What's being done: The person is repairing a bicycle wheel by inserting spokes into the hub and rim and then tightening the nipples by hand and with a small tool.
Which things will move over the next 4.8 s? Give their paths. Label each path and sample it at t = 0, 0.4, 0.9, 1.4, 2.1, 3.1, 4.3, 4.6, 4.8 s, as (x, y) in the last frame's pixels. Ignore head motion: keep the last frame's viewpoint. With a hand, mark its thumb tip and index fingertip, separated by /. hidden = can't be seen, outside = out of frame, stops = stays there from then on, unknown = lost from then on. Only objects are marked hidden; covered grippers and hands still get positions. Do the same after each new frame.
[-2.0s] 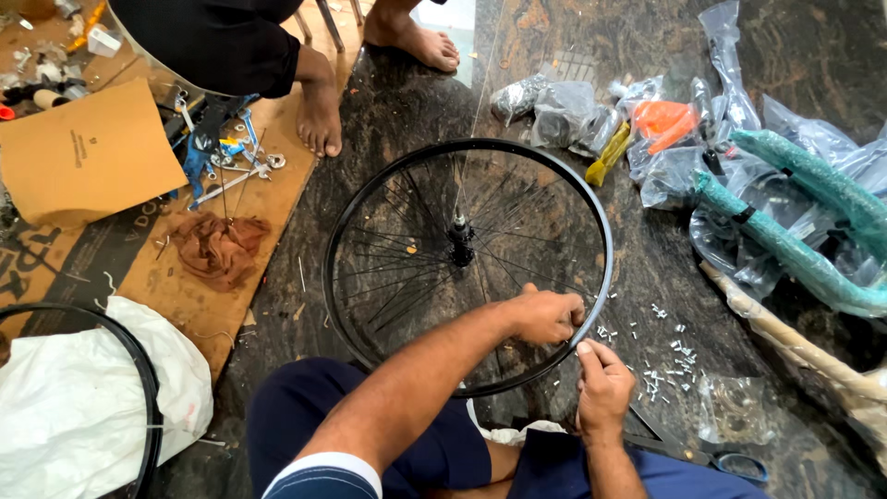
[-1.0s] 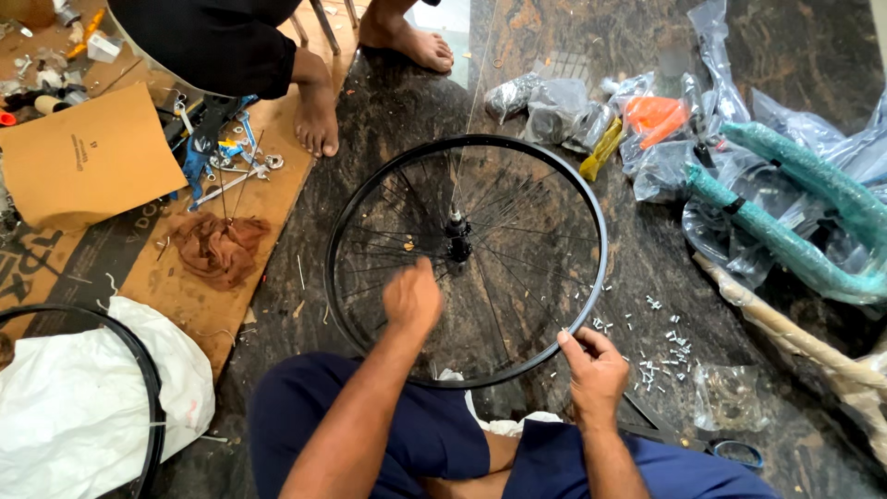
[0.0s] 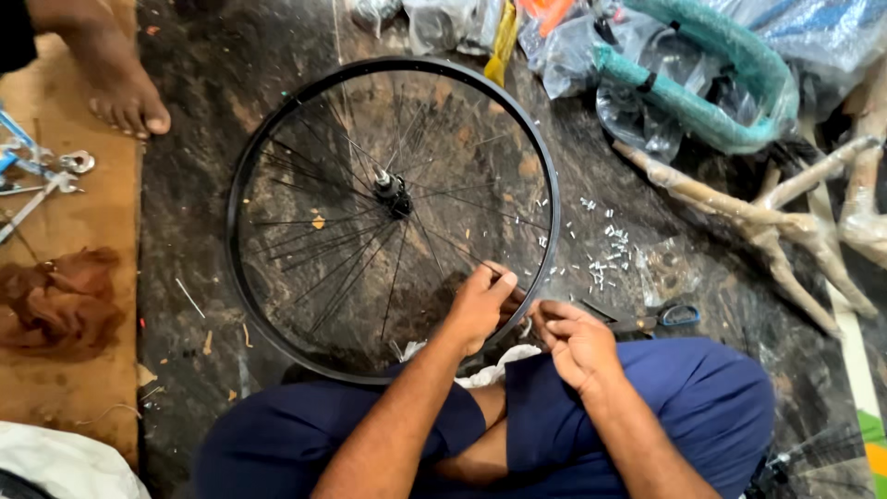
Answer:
black spoked bicycle wheel: (394, 219) (386, 217) (390, 217) (384, 218) (379, 214) (412, 219) (405, 221) stops
left hand: (511, 278)/(513, 282) (512, 274)/(515, 276) (512, 274)/(513, 276) (508, 275)/(509, 278) (510, 270)/(503, 252) (508, 267)/(515, 243) stops
right hand: (554, 323)/(546, 308) (570, 302)/(567, 302) (554, 298)/(558, 287) (540, 302)/(554, 293) (527, 287)/(529, 278) (525, 277)/(525, 269) (523, 282)/(525, 268) stops

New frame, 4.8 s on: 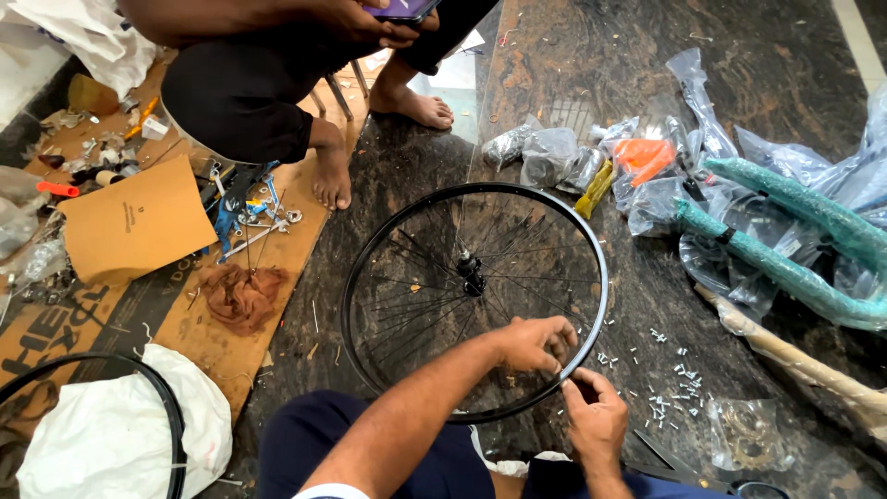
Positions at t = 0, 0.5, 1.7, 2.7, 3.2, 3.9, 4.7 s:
black spoked bicycle wheel: (474, 301) (473, 298) (474, 269) (476, 265) (469, 275) (459, 289) (463, 292)
handful of silver spoke nipples: (686, 384) (686, 384) (686, 384) (651, 372) (689, 382) (602, 399) hidden
left hand: (556, 367)/(570, 347) (560, 365)/(572, 346) (533, 347)/(532, 342) (529, 339)/(532, 339) (550, 340)/(551, 336) (553, 348)/(552, 345) (552, 351)/(549, 350)
right hand: (567, 381)/(573, 370) (572, 381)/(574, 370) (638, 413)/(679, 359) (656, 372)/(653, 358) (684, 386)/(675, 373) (609, 381)/(605, 385) (585, 384)/(586, 377)

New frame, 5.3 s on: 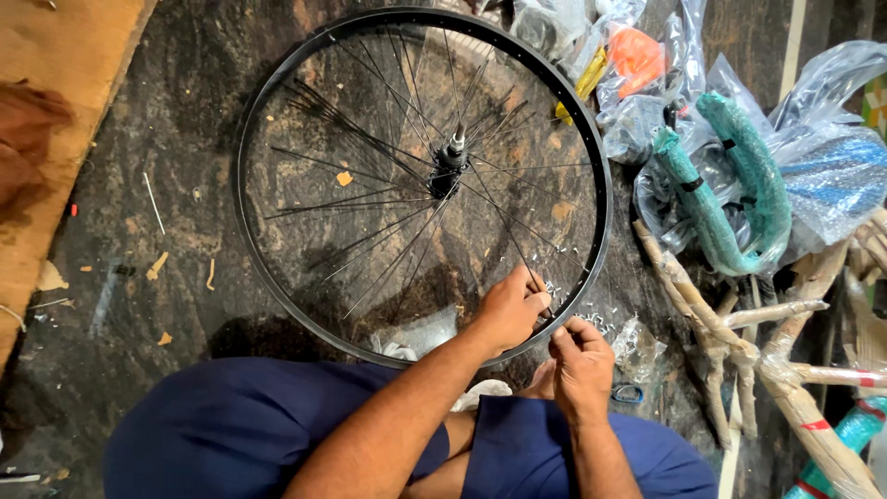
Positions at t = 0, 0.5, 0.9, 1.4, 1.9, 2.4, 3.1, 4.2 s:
black spoked bicycle wheel: (423, 187) (438, 199) (464, 201) (479, 199) (486, 205) (474, 204) (486, 208) (485, 200)
left hand: (545, 297)/(539, 292) (556, 310)/(549, 289) (564, 300)/(545, 278) (573, 291)/(554, 271) (566, 307)/(574, 291) (559, 295)/(568, 272) (561, 306)/(578, 279) (565, 301)/(575, 279)
right hand: (557, 330)/(556, 322) (551, 323)/(547, 312) (554, 310)/(550, 299) (557, 300)/(556, 285) (560, 305)/(556, 291) (557, 299)/(552, 290) (586, 297)/(567, 299) (579, 293)/(565, 310)

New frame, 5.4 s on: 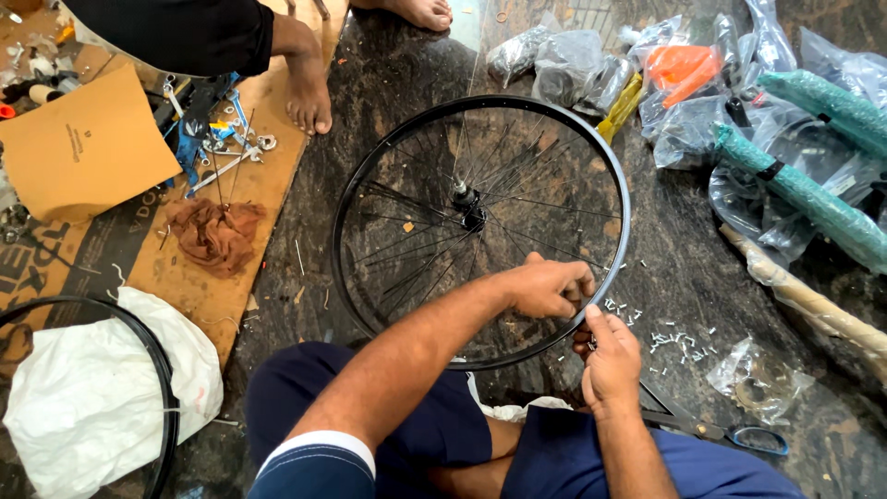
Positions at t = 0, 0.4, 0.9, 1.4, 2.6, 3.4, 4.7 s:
left hand: (572, 315)/(589, 292) (486, 256)/(486, 239) (468, 250)/(461, 241) (495, 260)/(477, 255) (483, 229)/(484, 235) (501, 265)/(498, 265) (528, 212)/(514, 198)
right hand: (596, 309)/(586, 323) (593, 306)/(583, 319) (577, 310)/(576, 316) (566, 310)/(572, 314) (554, 311)/(566, 319) (559, 317)/(569, 322) (567, 318)/(575, 322)

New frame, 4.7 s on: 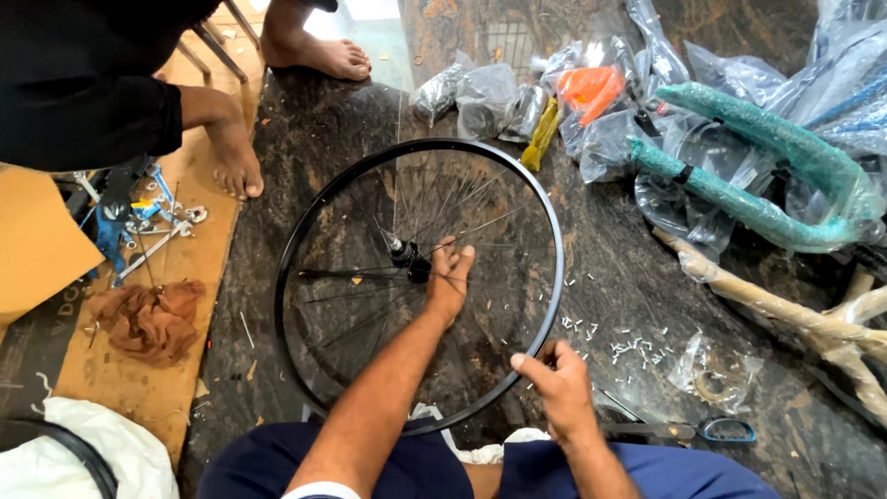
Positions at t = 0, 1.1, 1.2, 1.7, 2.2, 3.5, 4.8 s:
black spoked bicycle wheel: (420, 286) (419, 286) (418, 285) (419, 283) (422, 284) (391, 285) (387, 290)
left hand: (468, 250)/(455, 236) (377, 282)/(370, 271) (374, 276)/(365, 262) (385, 275)/(381, 253) (349, 308)/(335, 300) (499, 342)/(504, 355) (492, 333)/(500, 344)
right hand: (519, 358)/(528, 359) (526, 325)/(535, 345) (526, 325)/(534, 343) (524, 325)/(530, 342) (525, 328)/(532, 343) (574, 369)/(571, 363) (530, 366)/(530, 355)

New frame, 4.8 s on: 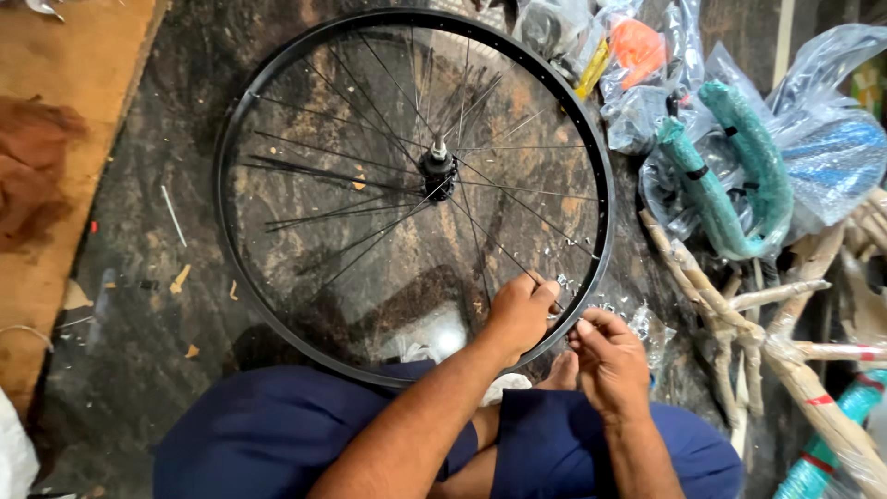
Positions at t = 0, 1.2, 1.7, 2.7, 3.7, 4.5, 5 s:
black spoked bicycle wheel: (414, 200) (417, 198) (434, 200) (460, 215) (471, 213) (474, 208) (474, 205)
left hand: (555, 284)/(555, 296) (554, 286)/(552, 297) (573, 298)/(546, 309) (591, 305)/(596, 282) (599, 301)/(602, 287) (600, 300)/(606, 283) (596, 298)/(606, 280)
right hand: (584, 323)/(583, 312) (572, 319)/(577, 312) (578, 313)/(569, 302) (570, 297)/(572, 289) (580, 315)/(578, 305) (578, 321)/(579, 308) (584, 322)/(578, 305)

